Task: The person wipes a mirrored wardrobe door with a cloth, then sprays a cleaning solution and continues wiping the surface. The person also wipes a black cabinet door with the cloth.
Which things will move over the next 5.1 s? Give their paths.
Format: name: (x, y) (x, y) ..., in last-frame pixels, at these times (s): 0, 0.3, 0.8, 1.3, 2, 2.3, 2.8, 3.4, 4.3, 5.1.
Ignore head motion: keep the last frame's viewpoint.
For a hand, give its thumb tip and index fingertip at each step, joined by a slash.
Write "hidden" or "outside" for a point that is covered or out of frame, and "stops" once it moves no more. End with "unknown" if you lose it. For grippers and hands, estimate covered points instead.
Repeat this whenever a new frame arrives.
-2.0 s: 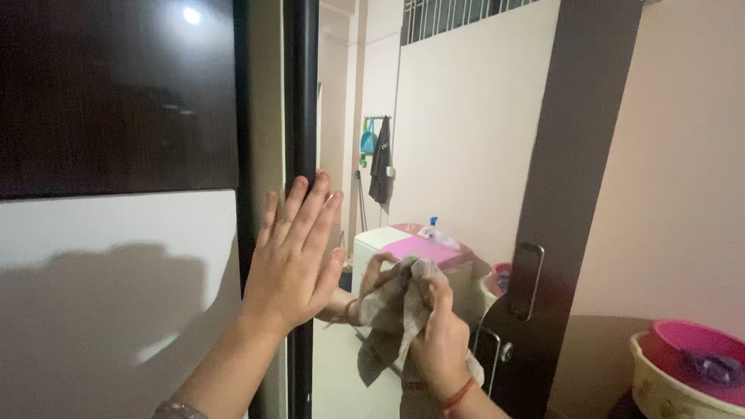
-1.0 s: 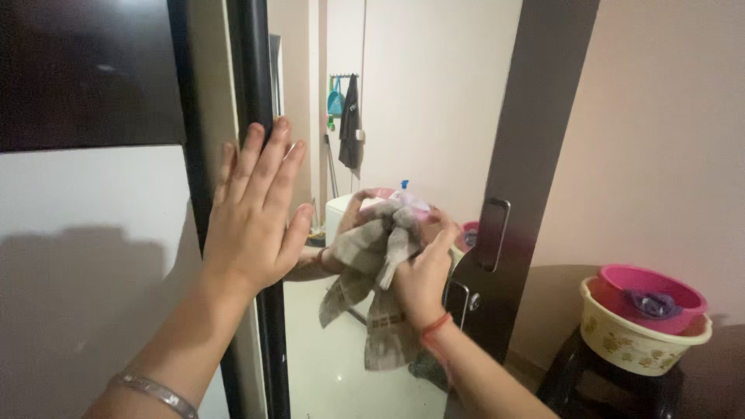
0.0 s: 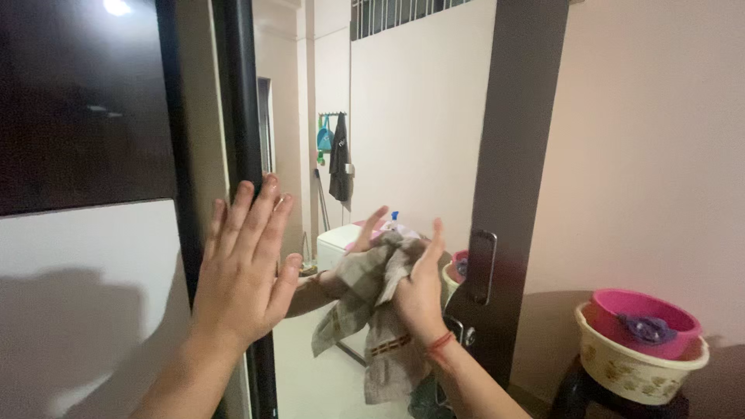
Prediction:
grey cleaning cloth: (393, 305) (381, 328) (375, 319) (404, 295) (416, 319) (413, 325) (422, 316) (421, 301) stops
right hand: (396, 263)/(440, 219) (378, 299)/(417, 245) (374, 329)/(392, 282) (412, 280)/(438, 251) (422, 282)/(434, 237) (412, 282)/(406, 244) (429, 263)/(412, 246) (407, 247)/(413, 241) (406, 248)/(409, 242) (404, 249)/(408, 244)

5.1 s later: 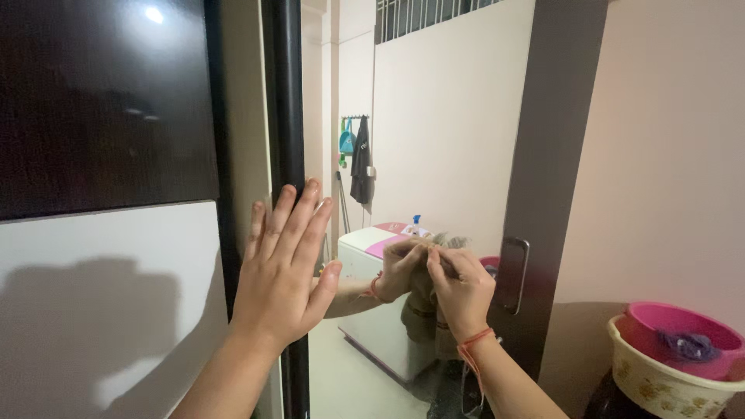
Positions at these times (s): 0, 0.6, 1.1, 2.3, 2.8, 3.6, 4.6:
grey cleaning cloth: (447, 303) (448, 304) (446, 308) (445, 311) (444, 312) (450, 275) (417, 330)
right hand: (434, 252)/(438, 248) (434, 252)/(439, 247) (434, 255)/(439, 249) (438, 252)/(444, 248) (431, 257)/(440, 252) (453, 258)/(453, 240) (420, 306)/(446, 279)

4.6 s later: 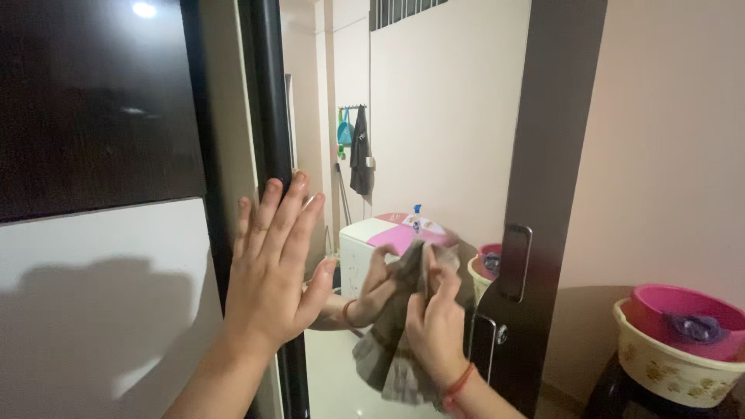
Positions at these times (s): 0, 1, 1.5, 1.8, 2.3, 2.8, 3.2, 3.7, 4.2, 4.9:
grey cleaning cloth: (416, 317) (427, 299) (432, 300) (425, 327) (423, 315) (418, 313) (399, 329) (438, 329) (441, 333) (450, 318)
left hand: (327, 260)/(314, 197) (327, 259)/(312, 199) (328, 265)/(314, 203) (315, 264)/(306, 205) (306, 274)/(307, 208) (309, 277)/(308, 211) (308, 276)/(309, 212) (336, 275)/(308, 209) (391, 220)/(417, 161) (402, 226)/(408, 159)
right hand: (418, 293)/(443, 265) (428, 268)/(458, 232) (430, 269)/(468, 225) (415, 304)/(454, 252) (420, 304)/(453, 257) (415, 307)/(446, 262) (389, 351)/(414, 295) (439, 320)/(453, 272) (432, 296)/(453, 278) (453, 270)/(468, 251)

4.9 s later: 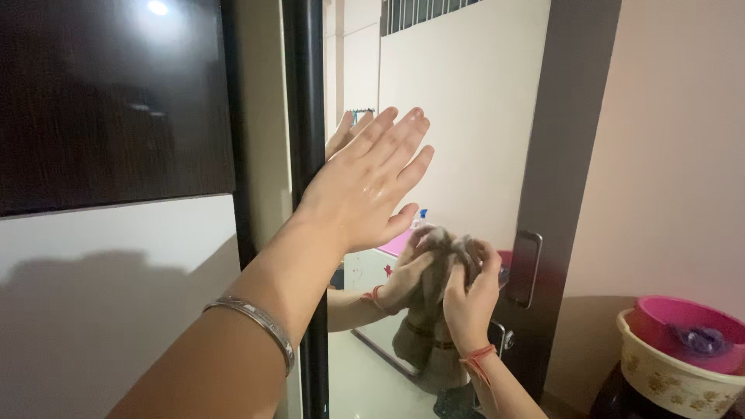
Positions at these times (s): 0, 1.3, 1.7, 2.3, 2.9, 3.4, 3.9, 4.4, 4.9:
grey cleaning cloth: (452, 303) (446, 305) (445, 329) (458, 308) (474, 307) (456, 311) stops
left hand: (414, 206)/(424, 142) (417, 207)/(416, 139) (419, 203)/(416, 136) (418, 202)/(411, 135) (419, 201)/(413, 132) (418, 200)/(408, 131) stops
right hand: (457, 257)/(472, 240) (447, 268)/(440, 246) (445, 279)/(445, 262) (456, 257)/(455, 235) (462, 243)/(471, 230) (450, 250)/(460, 237) (453, 245)/(460, 236) (448, 245)/(455, 236) (445, 245)/(454, 237)

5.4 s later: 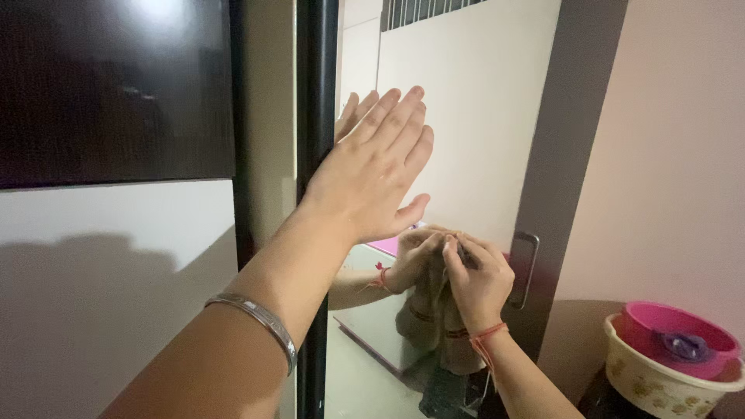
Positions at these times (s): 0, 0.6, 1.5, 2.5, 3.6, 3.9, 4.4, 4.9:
grey cleaning cloth: (458, 303) (462, 301) (462, 300) (463, 304) (441, 299) (453, 301) (478, 274) (449, 274)
left hand: (424, 193)/(419, 122) (426, 196)/(419, 126) (426, 194)/(419, 122) (429, 197)/(419, 126) (427, 196)/(421, 124) (425, 198)/(417, 128) (439, 194)/(431, 127) (437, 185)/(431, 122)
right hand: (451, 240)/(459, 233) (450, 244)/(460, 236) (452, 239)/(457, 242) (455, 242)/(463, 242) (454, 273)/(447, 251) (464, 265)/(464, 233) (495, 235)/(507, 223) (459, 241)/(482, 211)

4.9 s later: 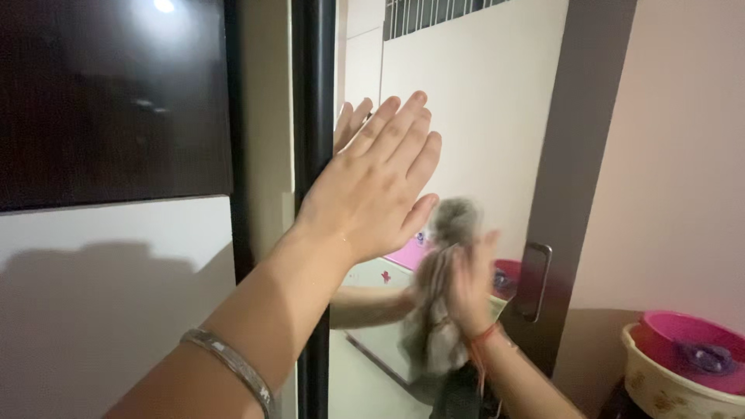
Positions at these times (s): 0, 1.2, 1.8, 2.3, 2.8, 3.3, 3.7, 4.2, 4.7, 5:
grey cleaning cloth: (449, 285) (505, 306) (411, 342) (459, 333) (474, 226) (405, 391) (503, 272) (442, 337) (489, 322) (424, 338)
left hand: (433, 197)/(424, 134) (456, 184)/(452, 124) (436, 174)/(442, 120) (436, 176)/(434, 121) (431, 169)/(444, 124) (444, 166)/(451, 116) (434, 177)/(444, 112) (424, 180)/(444, 126) (429, 174)/(450, 118) (412, 180)/(436, 125)
right hand: (457, 251)/(480, 220) (513, 278)/(519, 266) (403, 325)/(425, 274) (480, 301)/(491, 287) (484, 184)/(498, 168) (387, 393)/(436, 368) (526, 235)/(537, 239) (421, 342)/(445, 287) (488, 296)/(501, 273) (417, 341)/(415, 307)

